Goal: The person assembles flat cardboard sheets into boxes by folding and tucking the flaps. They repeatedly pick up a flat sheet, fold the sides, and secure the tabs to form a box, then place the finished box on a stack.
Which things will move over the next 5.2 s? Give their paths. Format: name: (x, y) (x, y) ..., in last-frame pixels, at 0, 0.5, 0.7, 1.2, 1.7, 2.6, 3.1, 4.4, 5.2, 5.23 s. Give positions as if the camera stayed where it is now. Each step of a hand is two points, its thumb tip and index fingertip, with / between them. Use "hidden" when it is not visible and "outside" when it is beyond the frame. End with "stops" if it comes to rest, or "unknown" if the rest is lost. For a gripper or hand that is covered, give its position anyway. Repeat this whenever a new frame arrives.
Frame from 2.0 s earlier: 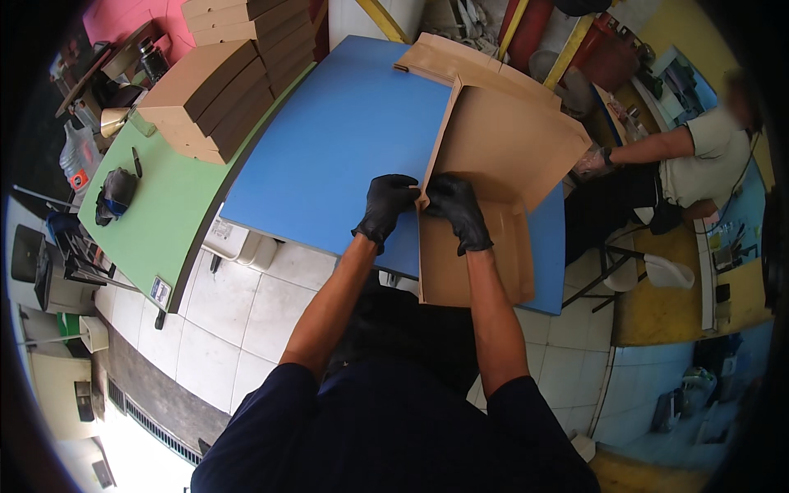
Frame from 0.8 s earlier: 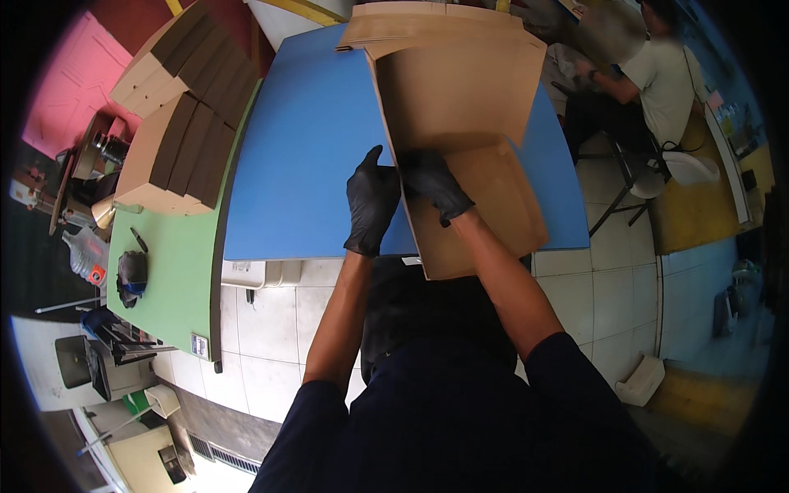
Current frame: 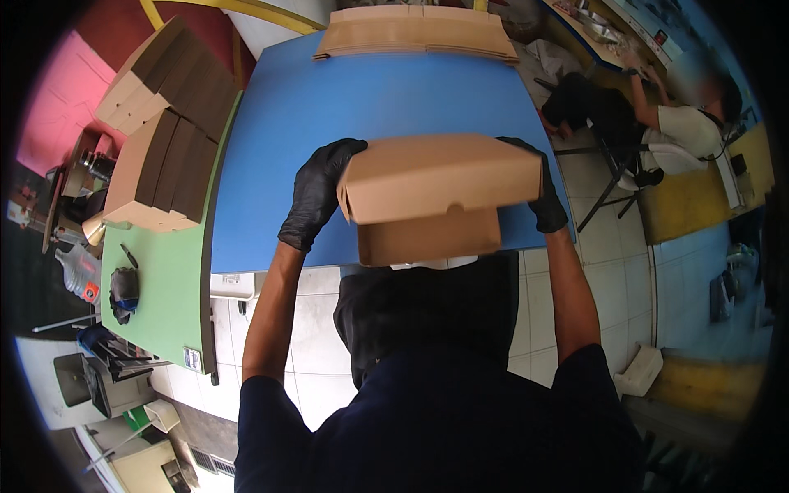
folded brown cardboard box: (438, 191) (434, 196) (440, 190) (438, 184) (437, 177) (156, 172) (134, 165) (124, 156) stops
left hand: (351, 172)/(357, 143) (383, 253)/(372, 228) (384, 240)/(369, 217) (382, 235)/(373, 216) (369, 236)/(361, 208) (129, 250)/(116, 251) (93, 211)/(96, 212) (595, 45)/(593, 39) (323, 164)/(321, 164) (318, 164)/(318, 167)
right hand: (506, 158)/(500, 139) (492, 255)/(505, 209) (492, 248)/(508, 210) (479, 250)/(486, 217) (472, 237)/(468, 215) (446, 233)/(454, 195) (469, 227)/(474, 200) (484, 189)/(486, 172) (440, 98)/(441, 90) (425, 84)/(427, 78)

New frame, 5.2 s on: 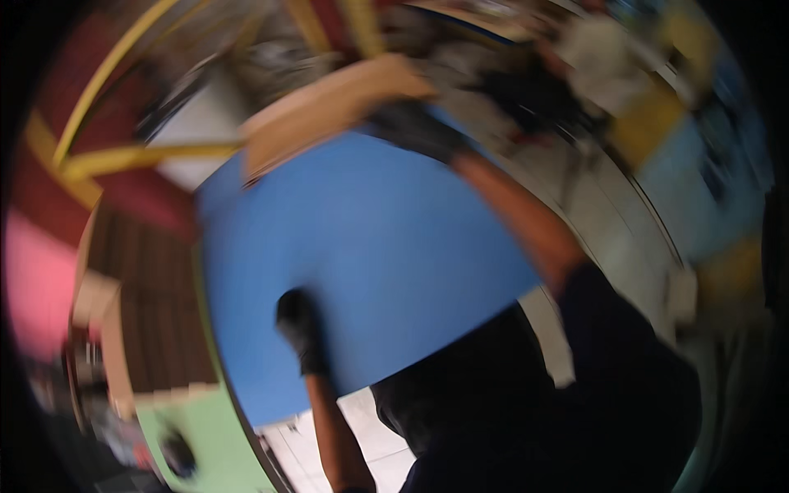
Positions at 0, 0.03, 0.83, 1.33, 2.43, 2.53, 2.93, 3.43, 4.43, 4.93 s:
flat brown cardboard box blank: (330, 108) (330, 108) (329, 106) (327, 109) (311, 92) (307, 85) (347, 164) (349, 168) (430, 282) (449, 285)
left hand: (302, 286)/(300, 286) (297, 289)/(299, 290) (306, 300)/(309, 297) (308, 304)/(309, 298) (309, 296)/(310, 293) (308, 294)/(310, 292) (269, 305)/(261, 300) (346, 231)/(340, 225) (292, 289)/(276, 239) (346, 287)/(371, 275)
right hand: (379, 175)/(376, 165) (359, 168)/(358, 158) (372, 114)/(372, 111) (377, 108)/(374, 103) (366, 55)/(359, 54) (361, 54)/(352, 53) (450, 156)/(451, 142) (454, 167)/(471, 157) (555, 142)/(538, 109) (520, 148)/(490, 92)

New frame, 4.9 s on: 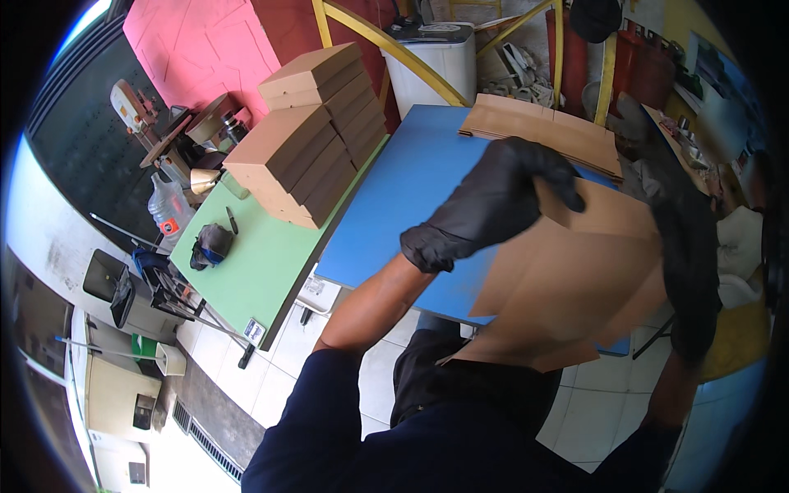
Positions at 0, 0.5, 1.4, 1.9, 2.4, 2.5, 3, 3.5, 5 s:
flat brown cardboard box blank: (561, 283) (579, 299) (545, 299) (535, 287) (533, 278) (521, 271) (533, 255) (547, 250) (522, 248)
left hand: (550, 200)/(569, 200) (550, 204)/(543, 193) (517, 199)/(505, 197) (476, 196)/(462, 191) (427, 194)/(421, 189) (422, 189)/(420, 187) (452, 179)/(448, 163) (452, 140)/(444, 155) (454, 157)/(463, 168)
right hand: (655, 210)/(656, 175) (582, 218)/(588, 197) (564, 228)/(567, 215) (597, 230)/(597, 216) (631, 251)/(629, 204) (631, 260)/(628, 203) (642, 197)/(649, 163) (641, 204)/(642, 159) (616, 203)/(608, 185)

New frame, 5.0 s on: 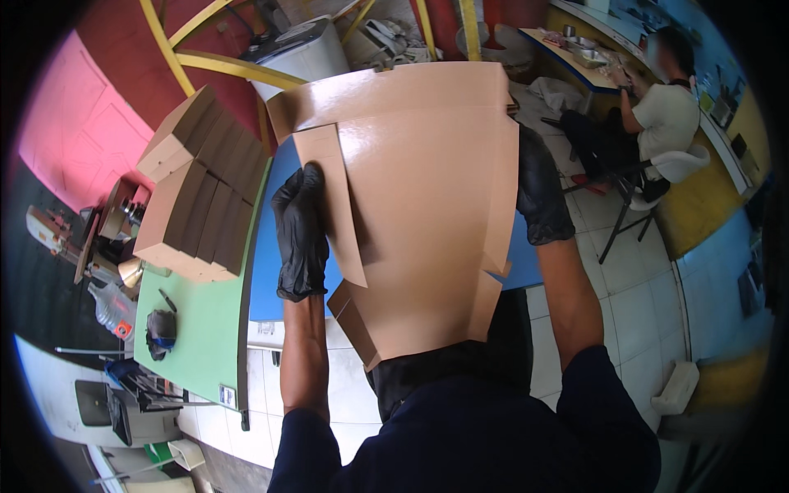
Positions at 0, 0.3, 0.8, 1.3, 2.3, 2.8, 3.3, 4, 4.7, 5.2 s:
flat brown cardboard box blank: (413, 222) (417, 223) (410, 218) (401, 210) (396, 198) (417, 219) (422, 272) (451, 355) (444, 349) (441, 289)
left hand: (310, 163)/(326, 168) (299, 159)/(315, 163) (314, 170)/(327, 172) (309, 179)/(323, 176) (304, 199)/(317, 186) (349, 208)/(352, 215) (391, 217)/(395, 220) (541, 241)/(537, 244) (533, 237)/(530, 240) (462, 228)/(462, 231)
right hand: (498, 135)/(485, 119) (497, 119)/(478, 115) (481, 137)/(470, 130) (472, 136)/(457, 137) (475, 158)/(466, 144) (484, 188)/(477, 169) (459, 215)/(461, 221) (439, 214)/(443, 219) (435, 209)/(440, 216) (452, 221)/(450, 227)

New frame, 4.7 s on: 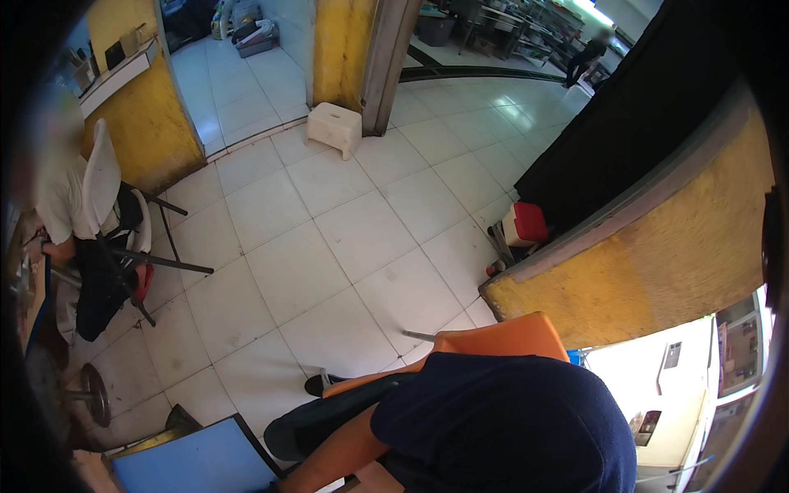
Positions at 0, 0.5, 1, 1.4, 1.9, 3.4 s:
flat brown cardboard box blank: (374, 479) outside outside outside outside outside
left hand: (215, 432)/(219, 427) outside outside outside outside outside
right hand: outside outside outside (280, 488)/(290, 487) (280, 459)/(274, 456) (286, 436)/(279, 418)

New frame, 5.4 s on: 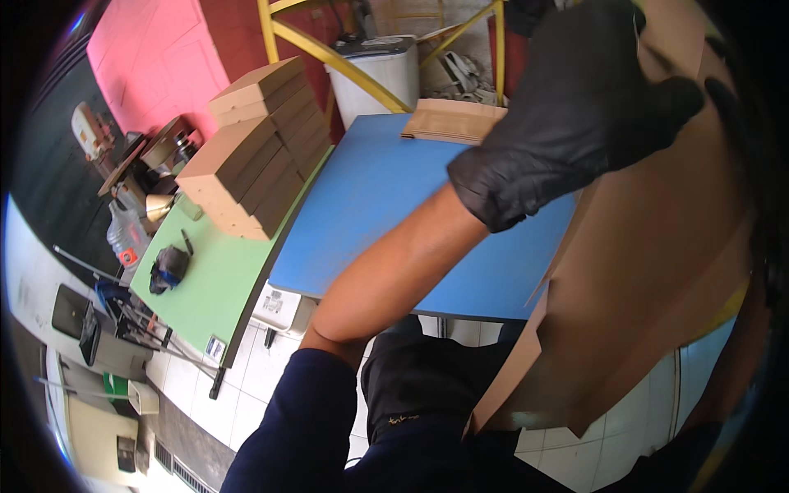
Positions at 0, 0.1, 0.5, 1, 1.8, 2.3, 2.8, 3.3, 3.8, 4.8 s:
flat brown cardboard box blank: (629, 265) (613, 263) (514, 231) (496, 235) (498, 246) (487, 250) (481, 239) (473, 230) (477, 220) (404, 262)
left hand: (658, 93)/(633, 51) (632, 100)/(611, 62) (484, 140)/(474, 116) (433, 149)/(434, 134) (454, 161)/(472, 151) (447, 169)/(442, 168) (451, 170)/(439, 162) (427, 156)/(415, 145) (359, 160)/(357, 154) (277, 240)/(274, 244)

